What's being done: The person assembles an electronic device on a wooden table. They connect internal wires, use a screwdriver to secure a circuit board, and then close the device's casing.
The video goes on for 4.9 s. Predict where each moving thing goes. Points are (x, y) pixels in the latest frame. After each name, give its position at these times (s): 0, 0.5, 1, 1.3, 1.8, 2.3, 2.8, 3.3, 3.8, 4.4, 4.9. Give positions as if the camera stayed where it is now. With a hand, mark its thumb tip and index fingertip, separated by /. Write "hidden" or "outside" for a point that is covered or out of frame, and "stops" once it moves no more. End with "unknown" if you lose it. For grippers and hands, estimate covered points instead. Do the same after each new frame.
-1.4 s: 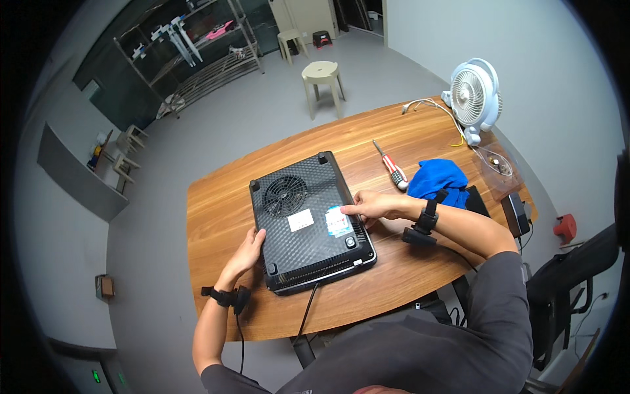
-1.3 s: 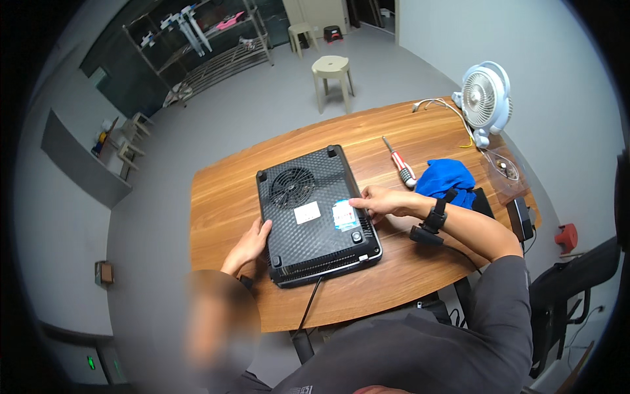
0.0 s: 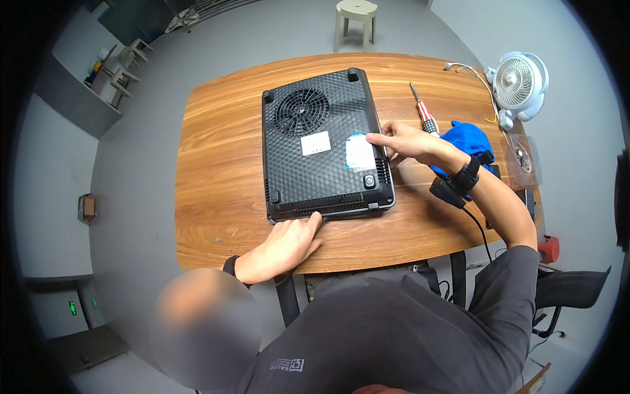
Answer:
black power cord: (313, 232) (355, 234) (371, 239) (370, 241) (366, 239) (358, 247) stops
small metal screw: (234, 233) (234, 233) (234, 233) (234, 233) (234, 233) (234, 233) (234, 233) (234, 233) (231, 230) (229, 228) (244, 175)
left hand: (319, 241)/(312, 227) (354, 258)/(357, 241) (374, 258)/(372, 248) (373, 258)/(371, 248) (369, 255)/(371, 243) (298, 176)/(302, 133) (298, 181)/(302, 138) (249, 168)/(251, 155) (230, 236)/(228, 228) (226, 233)/(228, 228) (243, 176)/(237, 174)
right hand: (364, 135)/(378, 149) (362, 138)/(376, 149) (362, 141)/(375, 155) (356, 142)/(381, 159) (350, 143)/(377, 150) (347, 140)/(360, 101) unknown

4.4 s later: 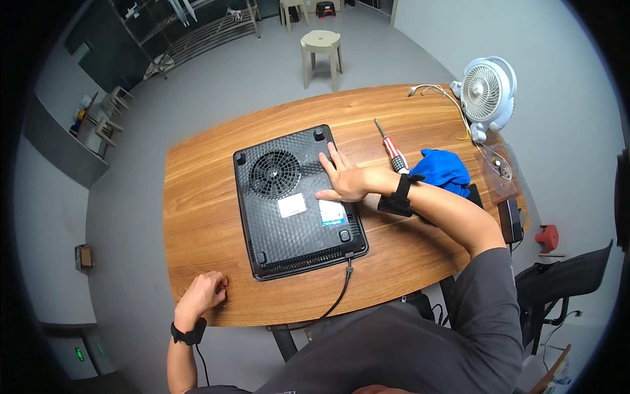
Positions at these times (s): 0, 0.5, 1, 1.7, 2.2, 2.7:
red and white screwdriver: (391, 148) (391, 148) (389, 142) (319, 180) (322, 184) (325, 182)
small metal screw: (224, 286) (229, 241) (263, 211) (262, 187) (270, 192) (273, 192)
left hand: (223, 290)/(223, 285) (229, 240)/(224, 238) (261, 210)/(263, 205) (259, 188)/(261, 180) (265, 194)/(270, 186) (269, 196)/(272, 186)
right hand: (314, 197)/(323, 155) (366, 153)/(378, 134) (392, 153)/(400, 145) (343, 189)/(338, 172) (347, 192)/(339, 173) (349, 189)/(344, 172)

